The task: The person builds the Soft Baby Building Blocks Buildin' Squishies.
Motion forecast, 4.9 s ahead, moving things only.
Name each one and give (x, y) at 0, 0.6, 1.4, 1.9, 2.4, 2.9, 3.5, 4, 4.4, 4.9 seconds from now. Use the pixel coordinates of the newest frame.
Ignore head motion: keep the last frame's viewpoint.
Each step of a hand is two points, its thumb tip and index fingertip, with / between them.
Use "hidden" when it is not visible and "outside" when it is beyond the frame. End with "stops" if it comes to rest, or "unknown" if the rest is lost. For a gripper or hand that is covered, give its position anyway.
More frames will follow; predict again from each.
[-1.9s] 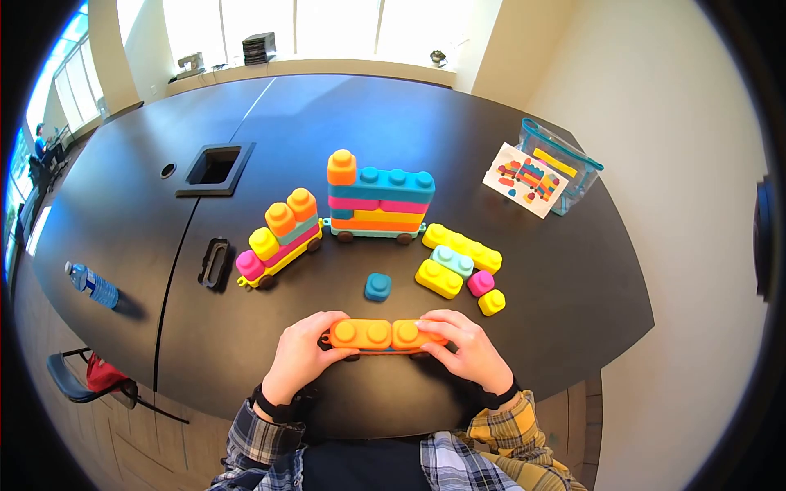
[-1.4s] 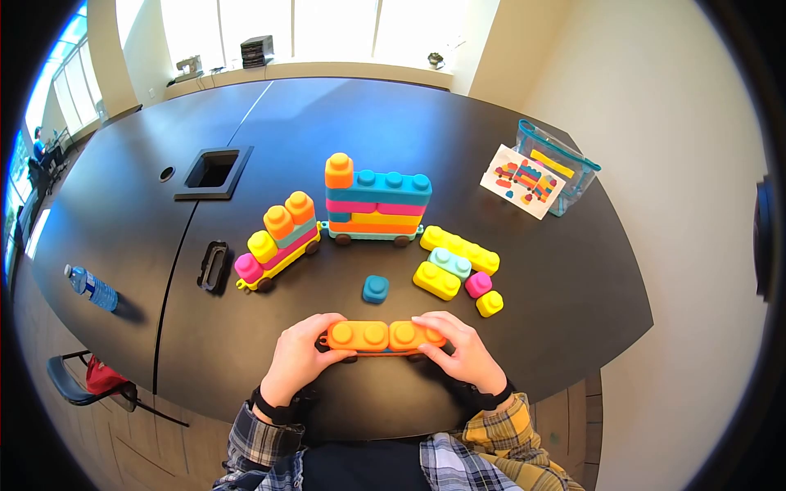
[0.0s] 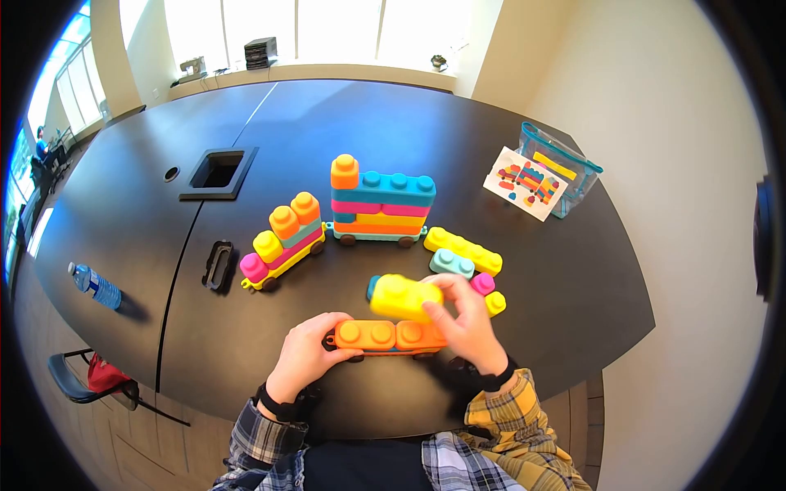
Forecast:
yellow two-stud block: (405, 298) (364, 330) (366, 330) (367, 330) (366, 330) (364, 330) (365, 330) (366, 330) (366, 330) (361, 325)
yellow single-stud block: (495, 303) (495, 303) (495, 303) (492, 302) (420, 326) (414, 329) (413, 329) (415, 329) (415, 329) (410, 324)
teal single-stud block: (372, 290) (372, 290) (372, 290) (372, 290) (372, 290) (372, 290) (372, 290) (372, 290) (384, 287) (445, 322)
right hand: (421, 301)/(426, 281) (376, 339)/(367, 314) (408, 320)/(405, 290) (488, 308)/(500, 288) (428, 341)/(424, 306) (414, 344)/(410, 311) (414, 345)/(409, 310) (423, 294)/(417, 272) (391, 297)/(377, 270) (455, 335)/(438, 302)

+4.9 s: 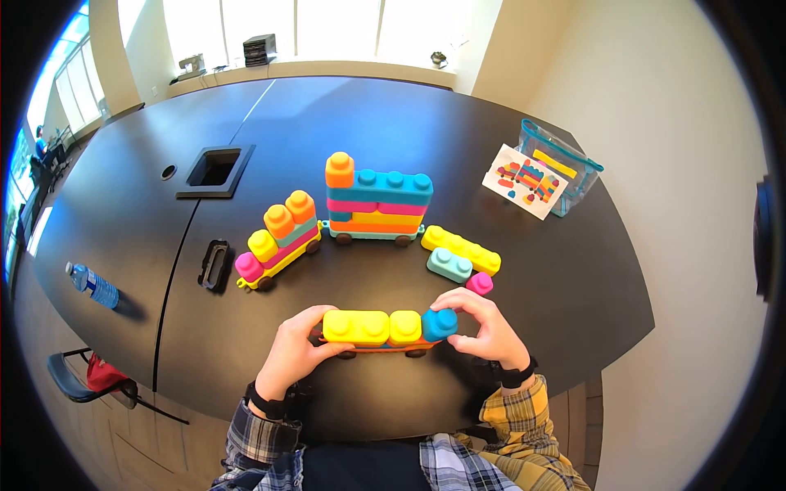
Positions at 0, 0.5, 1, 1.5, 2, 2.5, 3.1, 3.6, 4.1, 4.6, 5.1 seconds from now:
yellow two-stud block: (356, 325) (353, 325) (352, 325) (354, 326) (356, 325) (357, 326) (355, 341) (355, 341) (359, 341) stops
yellow single-stud block: (405, 325) (402, 325) (401, 325) (403, 325) (405, 325) (406, 326) (404, 341) stops
teal single-stud block: (440, 324) (434, 325) (433, 324) (436, 324) (436, 324) (438, 329) hidden hidden (433, 343) stops
long yellow four-stud block: (462, 248) (462, 248) (462, 248) (462, 249) (464, 244) (410, 293) (390, 321) (390, 321) (391, 321) (391, 320) (391, 328)
light blue two-stud block: (450, 264) (450, 264) (450, 264) (450, 264) (450, 264) (450, 264) (450, 264) (450, 264) (450, 264) (446, 254) (398, 312)
left hand: (352, 343)/(338, 309) (350, 342)/(337, 310) (349, 341)/(337, 311) (351, 342)/(338, 310) (352, 342)/(340, 309) (348, 349)/(321, 276) (342, 340)/(339, 295) (341, 336)/(338, 297) (341, 326)/(337, 298) stops
right hand: (451, 336)/(434, 303) (425, 342)/(426, 305) (423, 340)/(427, 304) (477, 269)/(485, 249) (480, 258)/(485, 239) (450, 312)/(454, 274) (425, 335)/(423, 303) (423, 332)/(422, 304) (472, 269)/(474, 252) (451, 267)/(455, 244) (413, 326)/(400, 293)

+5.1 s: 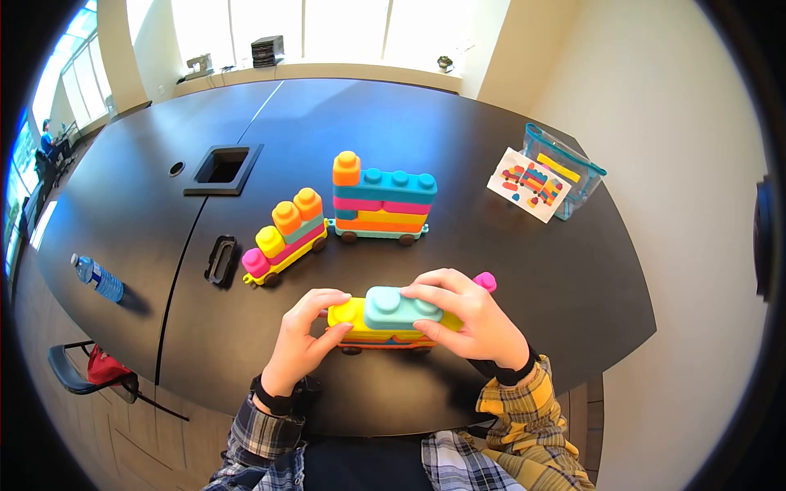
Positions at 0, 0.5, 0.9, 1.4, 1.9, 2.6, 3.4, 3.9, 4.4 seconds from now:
orange toy wagon with blocks: (387, 342) (386, 344) (387, 345) (386, 345) (384, 344) (392, 340) (472, 267) (469, 263) (465, 266)
yellow two-stud block: (367, 335) (366, 337) (367, 336) (365, 336) (363, 337) (368, 331) (460, 237) stops
yellow single-stud block: (409, 335) (404, 337) (409, 337) (408, 338) (406, 337) (413, 335) (486, 261) stops
teal single-stud block: (437, 337) (437, 338) (437, 338) (435, 338) (433, 337) (440, 337) (505, 276) stops
long yellow four-stud block: (395, 323) (395, 325) (397, 324) (396, 324) (394, 326) (399, 322) (484, 241) stops
light blue two-stud block: (403, 307) (401, 311) (402, 310) (401, 309) (399, 310) (408, 307) (497, 225) stops
pink single-stud block: (485, 282) (485, 282) (483, 284) (475, 285) (455, 312) (463, 312) (527, 252) stops
left hand: (348, 322)/(344, 294) (347, 321)/(344, 294) (346, 321)/(345, 294) (346, 321)/(343, 293) (345, 321)/(341, 293) (348, 329)/(348, 294) (443, 246)/(450, 205) (443, 263)/(434, 211) (254, 334)/(251, 332)
right hand: (418, 321)/(405, 288) (418, 328)/(403, 286) (486, 284)/(484, 260) (468, 295)/(477, 262) (439, 327)/(446, 290) (428, 347)/(422, 306) (483, 292)/(492, 267) (479, 290)/(485, 268) (540, 319)/(546, 310)

